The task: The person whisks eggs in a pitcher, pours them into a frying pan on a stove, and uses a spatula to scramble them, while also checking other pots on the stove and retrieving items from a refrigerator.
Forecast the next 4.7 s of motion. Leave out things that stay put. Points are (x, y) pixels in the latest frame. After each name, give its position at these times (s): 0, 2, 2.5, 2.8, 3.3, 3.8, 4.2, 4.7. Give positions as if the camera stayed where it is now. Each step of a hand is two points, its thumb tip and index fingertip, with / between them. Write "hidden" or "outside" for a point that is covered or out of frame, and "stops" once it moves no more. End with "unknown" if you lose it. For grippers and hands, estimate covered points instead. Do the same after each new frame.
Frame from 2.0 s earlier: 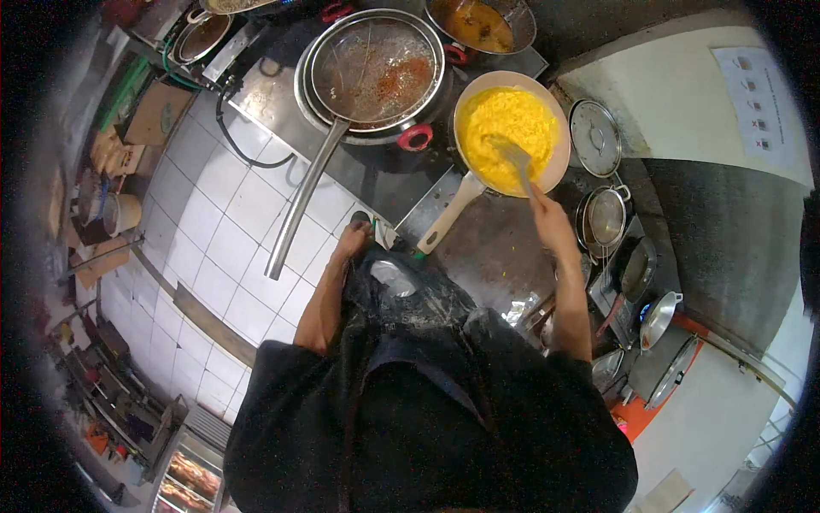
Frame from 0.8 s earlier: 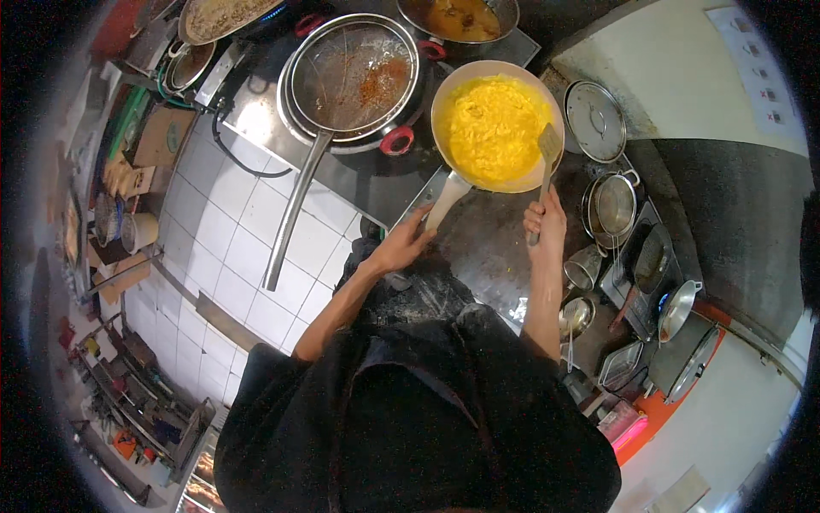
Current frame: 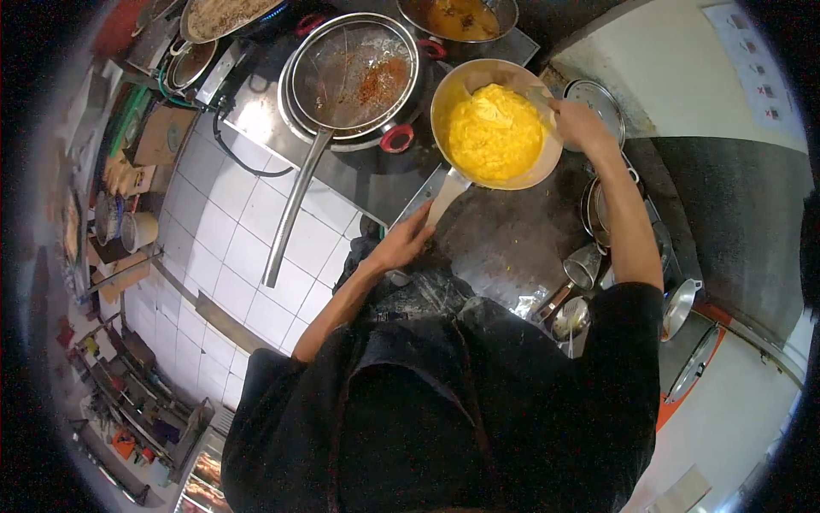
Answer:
grey slotted spatula: (551, 103) (518, 155) (489, 128) (550, 120) (532, 173) (517, 152) (502, 124) (496, 154)
left hand: (433, 231)/(431, 206) (376, 222)/(378, 220) (377, 233)/(381, 226) (386, 246)/(390, 245) (390, 246)/(394, 246) (389, 248)/(392, 244) (395, 249)/(391, 246) (384, 241)/(382, 239)
right hand: (551, 118)/(548, 107) (535, 185)/(538, 174) (524, 151)/(518, 138) (564, 138)/(560, 132) (557, 177)/(556, 182) (539, 160)/(529, 160) (517, 144)/(508, 148) (523, 163)/(513, 159)

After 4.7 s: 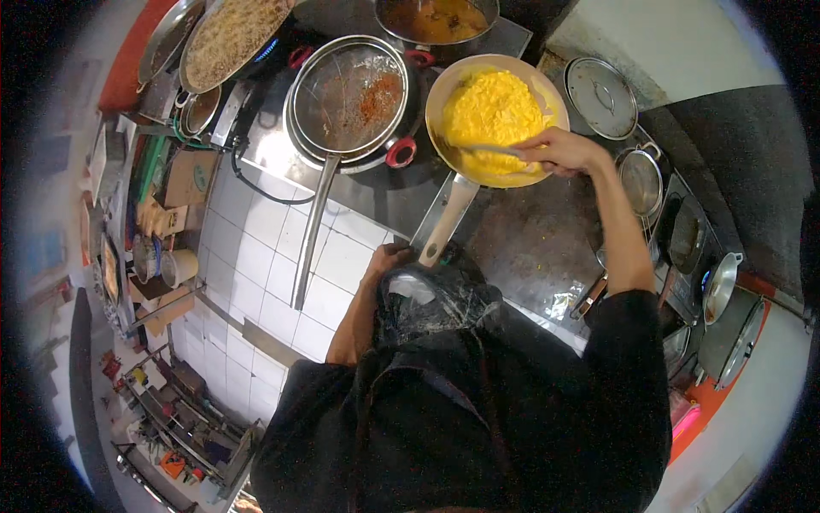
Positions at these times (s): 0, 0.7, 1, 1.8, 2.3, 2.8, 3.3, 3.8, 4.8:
grey slotted spatula: (497, 150) (559, 123) (485, 124) (532, 131) (541, 163) (530, 128) (499, 157) (524, 152) (503, 122)
left hand: (408, 254)/(407, 252) (412, 227)/(408, 219) (440, 241)/(436, 223) (445, 239)/(442, 217) (447, 242)/(447, 221) (447, 242)/(446, 220) (446, 241)/(444, 221) stops
right hand: (525, 155)/(516, 153) (561, 138)/(558, 133) (505, 141)/(503, 135) (555, 143)/(547, 133) (560, 165)/(567, 176) (541, 156)/(538, 140) (526, 187)/(523, 179) (544, 174)/(545, 166) (521, 154)/(525, 147)

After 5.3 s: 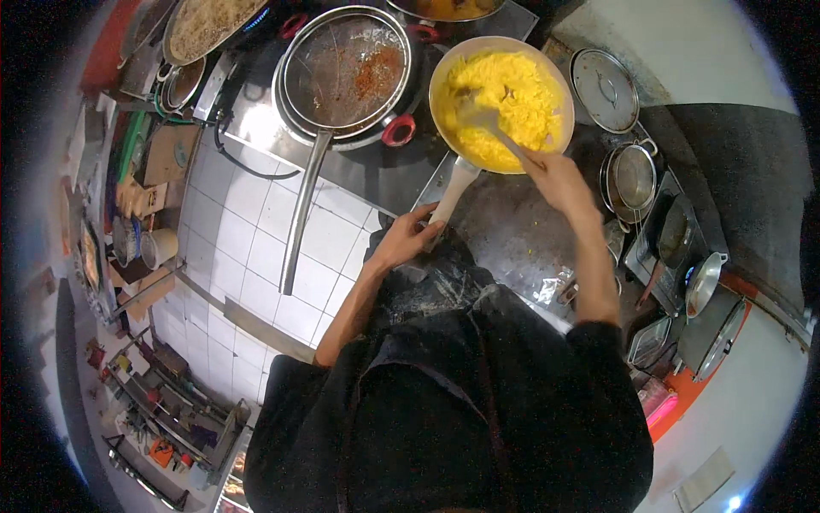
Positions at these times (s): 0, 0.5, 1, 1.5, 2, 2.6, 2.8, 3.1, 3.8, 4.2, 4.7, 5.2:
grey slotted spatula: (501, 136) (541, 145) (551, 117) (573, 130) (548, 103) (540, 157) (515, 129) (596, 116) (535, 150) (520, 113) (509, 138) (544, 132)
right hand: (536, 160)/(534, 149) (558, 161)/(559, 158) (556, 142)/(556, 134) (574, 154)/(574, 145) (572, 118)/(565, 106) (564, 158)/(564, 164) (548, 137)/(543, 146) (617, 105)/(609, 98) (571, 141)/(563, 144) (547, 136)/(534, 139) (526, 174)/(521, 165) (546, 156)/(542, 135)

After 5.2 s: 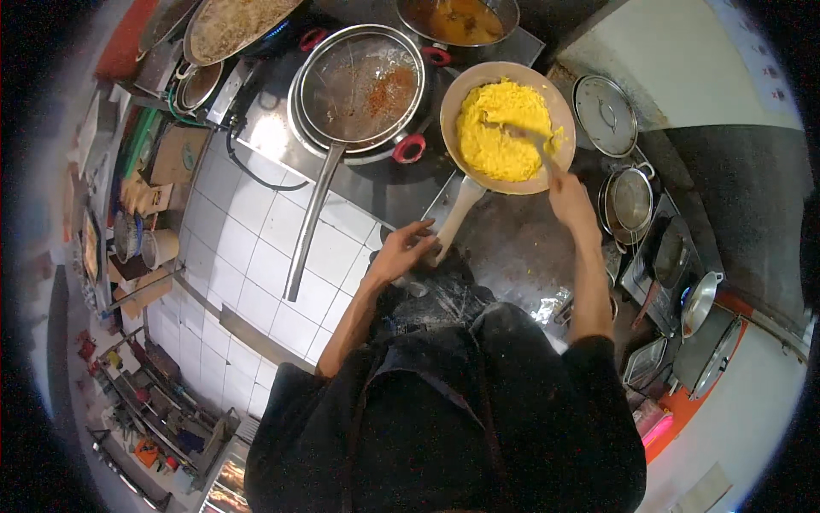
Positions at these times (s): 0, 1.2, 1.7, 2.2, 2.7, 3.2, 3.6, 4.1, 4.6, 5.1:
grey slotted spatula: (543, 154) (572, 153) (545, 134) (570, 155) (512, 166) (540, 141) (575, 148) (539, 176) (506, 143) (554, 129)
right hand: (545, 177)/(542, 157) (575, 170)/(571, 163) (570, 148)/(559, 135) (589, 154)/(589, 159) (527, 172)/(511, 173) (555, 165)/(547, 164) (582, 165)/(588, 170) (563, 211)/(561, 191) (525, 181)/(521, 174) (550, 144)/(553, 138)

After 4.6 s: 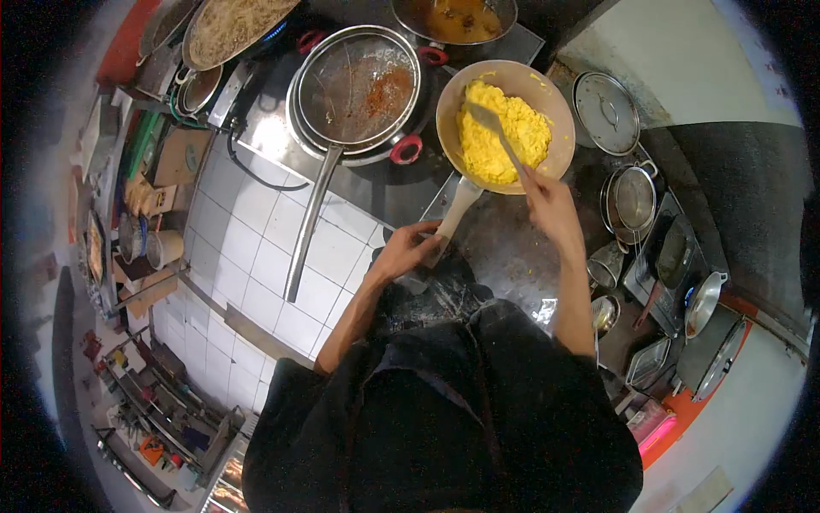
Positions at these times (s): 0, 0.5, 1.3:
grey slotted spatula: (505, 142) (555, 127) (547, 147)
right hand: (524, 181)/(521, 174) (551, 143)/(554, 137) (551, 174)/(552, 172)

